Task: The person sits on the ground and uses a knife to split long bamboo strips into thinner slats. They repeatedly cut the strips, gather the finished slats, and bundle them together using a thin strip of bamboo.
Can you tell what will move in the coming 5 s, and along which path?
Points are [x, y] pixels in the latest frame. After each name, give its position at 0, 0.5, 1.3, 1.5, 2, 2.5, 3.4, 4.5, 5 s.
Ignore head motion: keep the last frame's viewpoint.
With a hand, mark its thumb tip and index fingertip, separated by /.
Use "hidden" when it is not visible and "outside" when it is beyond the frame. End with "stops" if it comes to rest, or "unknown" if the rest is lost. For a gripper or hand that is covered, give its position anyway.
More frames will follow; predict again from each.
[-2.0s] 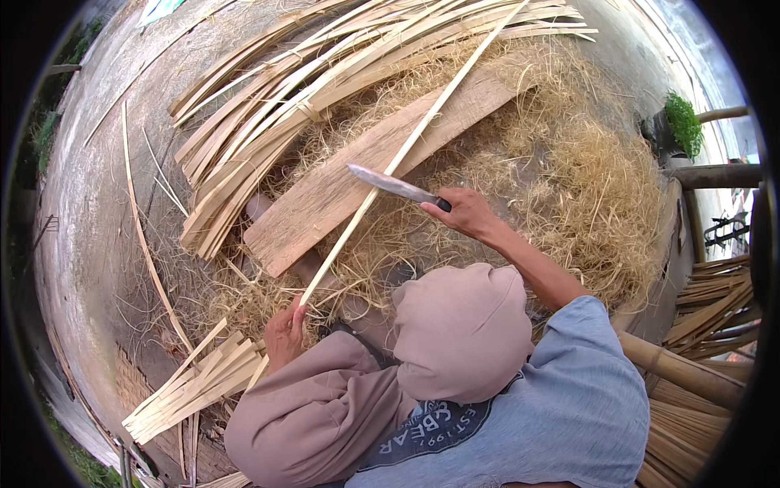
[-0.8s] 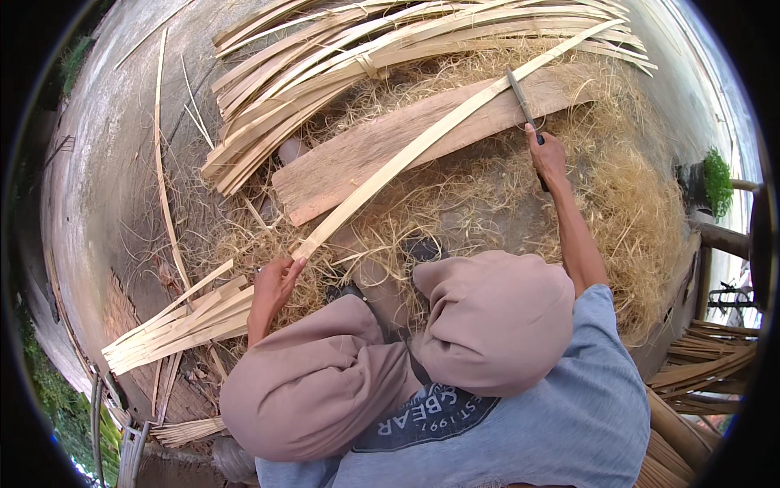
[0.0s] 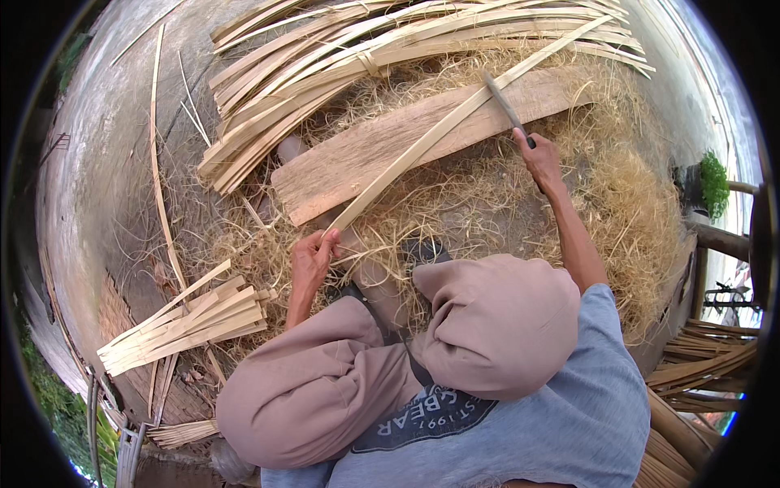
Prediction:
knife with black handle: [512, 117] [429, 157] [532, 117] [438, 164] [564, 131] [445, 154] [403, 179] [434, 175] [523, 118]
long bamboo strip: [441, 129] [445, 129] [457, 124] [447, 129] [442, 144] [451, 133] [428, 131] [448, 143] [434, 154]
left hand: [334, 232]/[337, 248] [330, 241]/[329, 251] [338, 221]/[348, 243] [322, 235]/[332, 256] [292, 276]/[298, 293] [337, 248]/[331, 226] [324, 236]/[329, 243] [305, 259]/[308, 285] [284, 288]/[286, 313]
right hand: [517, 132]/[530, 156] [454, 175]/[475, 181] [531, 135]/[541, 158] [469, 172]/[490, 181] [557, 128]/[558, 153] [451, 181]/[466, 198] [424, 204]/[446, 202] [455, 197]/[477, 201] [517, 131]/[528, 154]

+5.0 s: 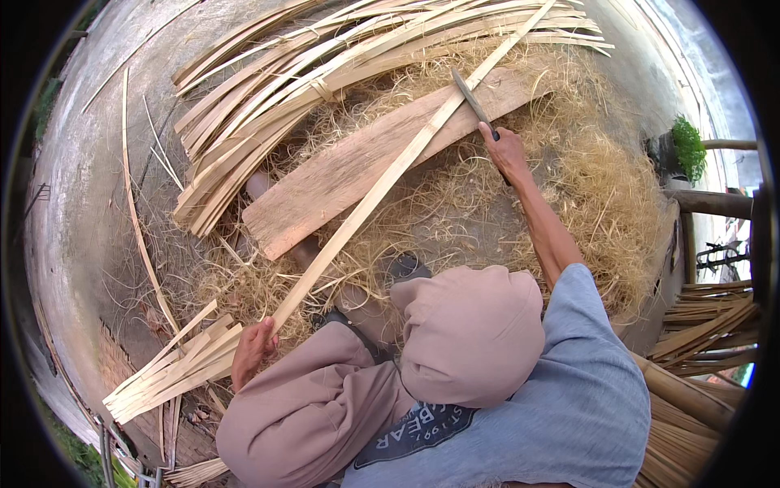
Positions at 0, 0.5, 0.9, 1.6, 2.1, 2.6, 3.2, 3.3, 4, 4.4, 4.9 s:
knife with black handle: [480, 118] [470, 125] [421, 160] [440, 142] [408, 167] [458, 125] [427, 151] [366, 213] [366, 227] [390, 199] [533, 131]
long bamboo strip: [396, 170] [392, 166] [399, 165] [398, 170] [397, 178] [400, 167] [406, 138] [405, 141] [418, 137] [422, 134] [407, 136]
left hand: [269, 323]/[276, 346] [255, 329]/[264, 350] [295, 306]/[290, 316] [280, 343]/[273, 352] [275, 352]/[269, 361] [260, 351]/[261, 366] [309, 257]/[308, 281] [316, 256]/[312, 277] [329, 243]/[327, 268] [327, 240]/[324, 265] [303, 248]/[288, 260]
right hand: [475, 133]/[491, 153] [471, 128]/[487, 153] [440, 175]/[464, 188] [460, 156]/[482, 169] [422, 187]/[442, 201] [467, 143]/[487, 163] [433, 167]/[452, 186] [387, 233]/[411, 234] [399, 229]/[421, 229] [407, 222]/[429, 227] [526, 138]/[534, 159]

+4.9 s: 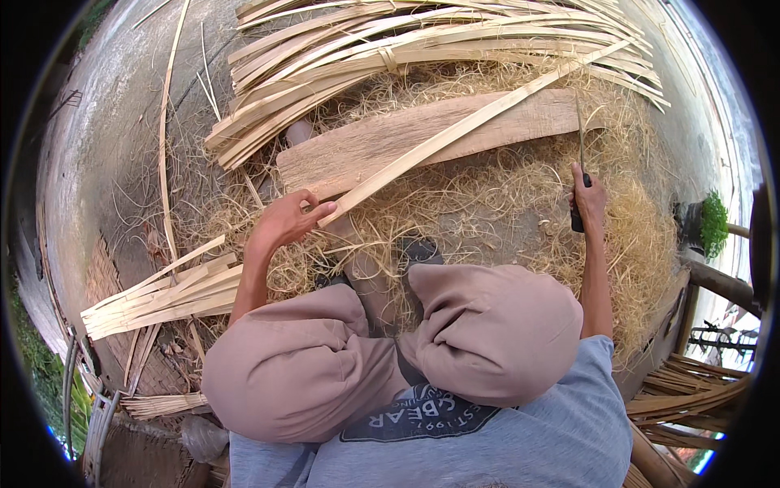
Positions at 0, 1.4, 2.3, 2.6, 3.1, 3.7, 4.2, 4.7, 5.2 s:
knife with black handle: [581, 161] [403, 199] [394, 208] [383, 204] [435, 164] [393, 204] [380, 206] [419, 171] [418, 174]
long bamboo strip: [466, 126] [476, 114] [473, 114] [468, 111] stops
left hand: [332, 203]/[313, 211] [511, 151]/[481, 109] [509, 152]/[483, 110] [507, 146]/[480, 107] [510, 146]/[483, 107] [512, 144]/[481, 107] [508, 143]/[479, 107] stops
right hand: [574, 165]/[574, 188] [424, 221]/[423, 212] [417, 226]/[419, 217] [408, 229]/[410, 220] [415, 222]/[416, 216] [407, 233]/[410, 222] [403, 228]/[406, 219] stops

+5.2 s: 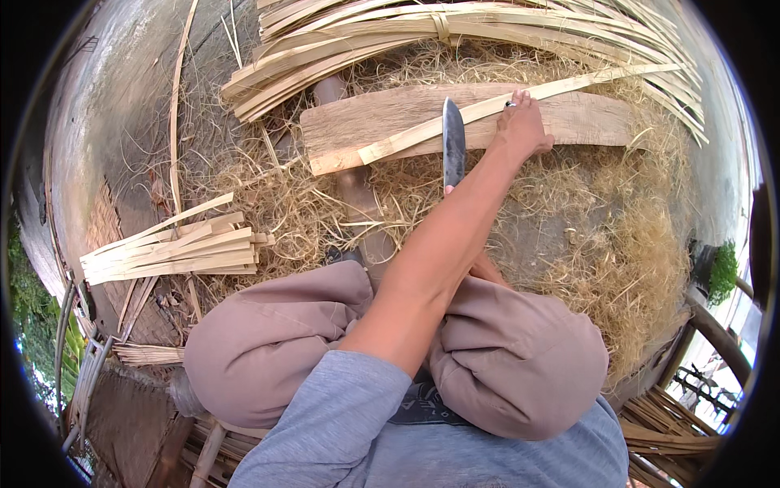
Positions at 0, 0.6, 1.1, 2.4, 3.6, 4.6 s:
knife with black handle: [453, 155] [434, 152] [421, 165] [430, 159] [442, 134] [390, 184]
long bamboo strip: [512, 99] [512, 96] [514, 93] [512, 97] [480, 89] [486, 96]
left hand: [549, 139]/[527, 97] [548, 131]/[529, 99] [546, 130]/[527, 96] [527, 95]/[521, 100] [509, 87]/[497, 91] [513, 88]/[502, 94]
right hand: [426, 205]/[427, 199] [444, 197]/[443, 194] [446, 198]/[444, 198] [441, 210]/[440, 220] [441, 184]/[438, 195] [406, 224]/[410, 213]

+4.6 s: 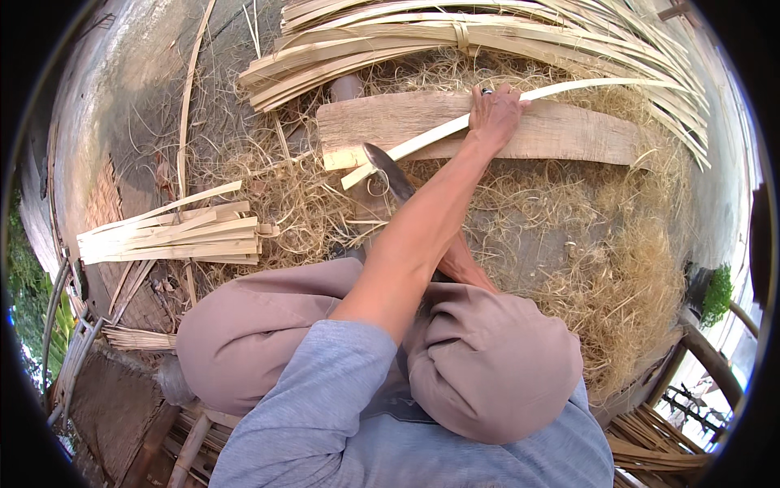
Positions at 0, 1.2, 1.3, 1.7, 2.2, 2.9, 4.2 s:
knife with black handle: [400, 185] [572, 191] [591, 189] [551, 151] [421, 195] [453, 179] [567, 152]
long bamboo strip: [500, 107] [522, 118] [495, 124] [458, 151] [453, 151] [451, 149] [433, 157]
left hand: [526, 102]/[514, 107] [345, 196]/[356, 170] [286, 225]/[293, 199] [290, 237]/[283, 202] [383, 190]/[373, 193] [332, 212]/[320, 221] [307, 222]/[310, 208]
right hand: [413, 226]/[417, 216] [555, 224]/[574, 220] [565, 215]/[573, 220] [536, 178]/[549, 192] [462, 230]/[473, 238] [496, 199]/[514, 207] [555, 179]/[562, 197]

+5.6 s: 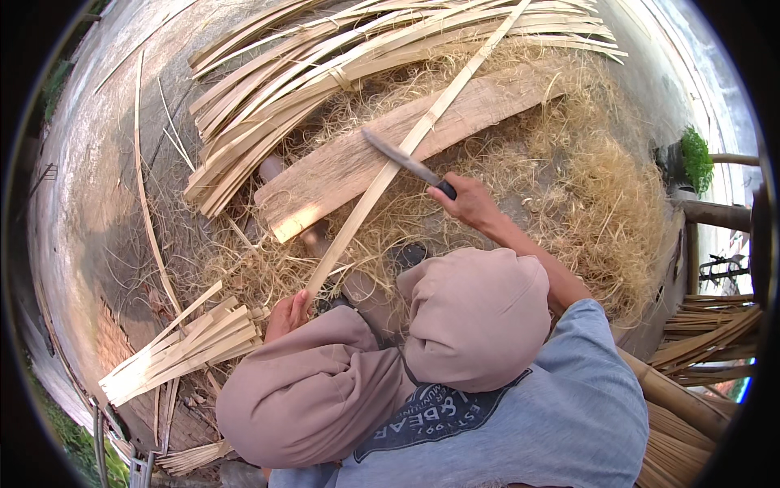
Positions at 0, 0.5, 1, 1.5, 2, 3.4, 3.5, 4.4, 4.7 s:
knife with black handle: [412, 165] [397, 207] [374, 234] [485, 126] [480, 136] [469, 123] [468, 132] [509, 104] [531, 135]
long bamboo strip: [380, 183] [380, 187] [383, 182] [373, 197] [365, 202] [346, 220] [341, 225] [334, 229] [325, 223]
left hand: [301, 291]/[305, 313] [299, 288]/[302, 314] [318, 258]/[319, 284] [286, 291]/[284, 317] [275, 293]/[276, 316] [241, 331]/[239, 358] [236, 340]/[233, 364] [235, 342]/[237, 363] [221, 353]/[226, 370]
right hand: [439, 189]/[458, 194] [436, 203]/[455, 205] [417, 228]/[437, 225] [476, 155]/[491, 168] [476, 150]/[490, 166] [480, 148]/[496, 159] [484, 154]/[498, 163] [504, 131]/[519, 145] [532, 133]/[530, 153]

